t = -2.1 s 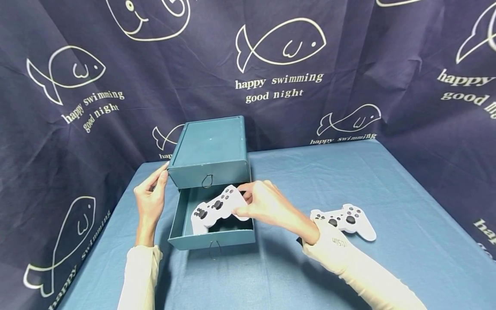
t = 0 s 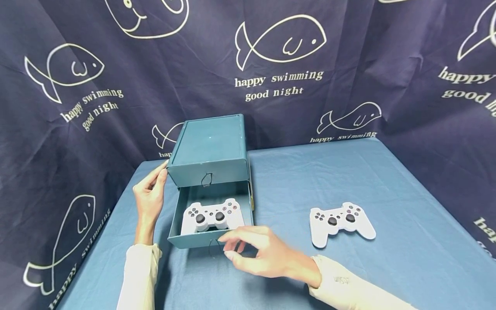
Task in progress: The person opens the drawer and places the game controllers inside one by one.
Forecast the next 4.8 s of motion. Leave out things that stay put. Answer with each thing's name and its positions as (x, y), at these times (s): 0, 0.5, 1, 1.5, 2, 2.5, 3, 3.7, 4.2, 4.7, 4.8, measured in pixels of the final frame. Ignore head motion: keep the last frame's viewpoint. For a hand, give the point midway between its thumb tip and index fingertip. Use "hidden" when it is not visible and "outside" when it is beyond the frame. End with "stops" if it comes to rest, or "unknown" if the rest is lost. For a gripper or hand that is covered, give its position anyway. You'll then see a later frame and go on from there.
right hand: (228, 249) (222, 254) (217, 254) (212, 255) (211, 258) (209, 256) (210, 256) (210, 254) (210, 251) (210, 247) (210, 247)

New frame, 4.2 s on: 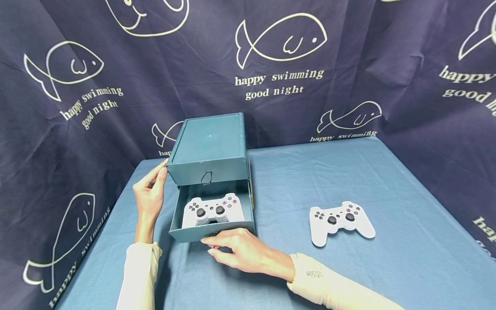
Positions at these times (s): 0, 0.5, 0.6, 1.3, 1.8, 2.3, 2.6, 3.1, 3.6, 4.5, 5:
teal drawer with loop handle: (212, 217) (212, 215) (212, 215) (213, 212) (213, 207) (213, 202) (213, 201) (214, 199) (214, 195) (214, 191) (215, 190)
right hand: (210, 249) (209, 246) (209, 245) (210, 240) (210, 233) (210, 223) (210, 220) (211, 216) (211, 212) (211, 206) (212, 203)

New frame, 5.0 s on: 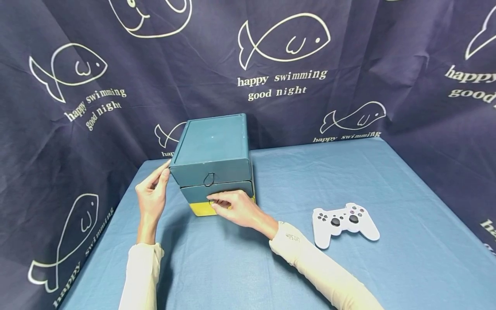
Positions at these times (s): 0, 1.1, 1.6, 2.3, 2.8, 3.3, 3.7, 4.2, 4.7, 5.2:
yellow drawer with loop handle: (221, 207) (221, 207) (221, 207) (221, 207) (222, 207) (222, 208) (222, 210) (223, 212) (222, 214) (222, 217)
right hand: (214, 204) (220, 207) (228, 214) (226, 217) (227, 219) (227, 220) (226, 224) (227, 230) (227, 236) (228, 241)

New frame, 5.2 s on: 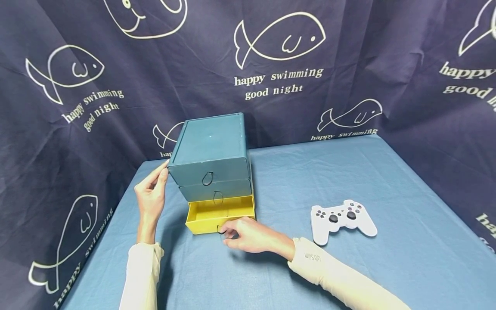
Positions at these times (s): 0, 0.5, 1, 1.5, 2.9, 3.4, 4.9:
right hand: (227, 240) (226, 246) (226, 251) (227, 257) unknown

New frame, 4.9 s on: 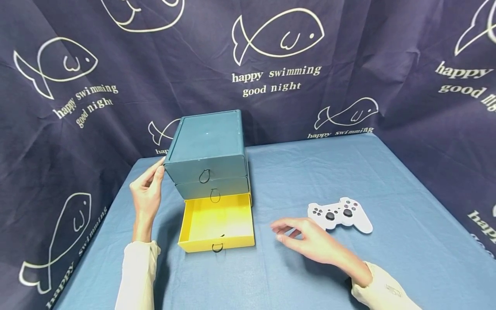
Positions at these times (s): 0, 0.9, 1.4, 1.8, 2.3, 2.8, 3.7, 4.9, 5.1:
right hand: (279, 234) (320, 217) (341, 215) (357, 211) (368, 210) (372, 211) (364, 214) (359, 217) (359, 217)

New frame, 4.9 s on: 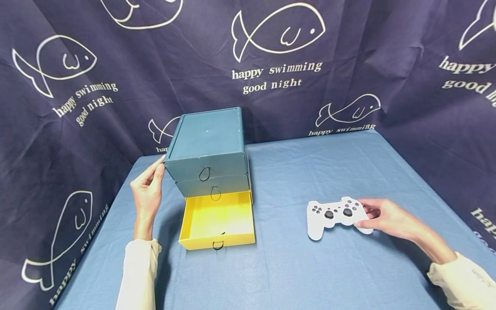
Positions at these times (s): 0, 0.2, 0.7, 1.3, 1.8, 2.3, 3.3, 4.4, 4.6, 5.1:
white game controller: (339, 212) (338, 212) (335, 211) (329, 210) (319, 211) (311, 208) (284, 204) (253, 207) (251, 206) (242, 206)
right hand: (360, 215) (360, 215) (357, 213) (352, 213) (345, 214) (338, 212) (311, 206) (279, 210) (277, 210) (267, 210)

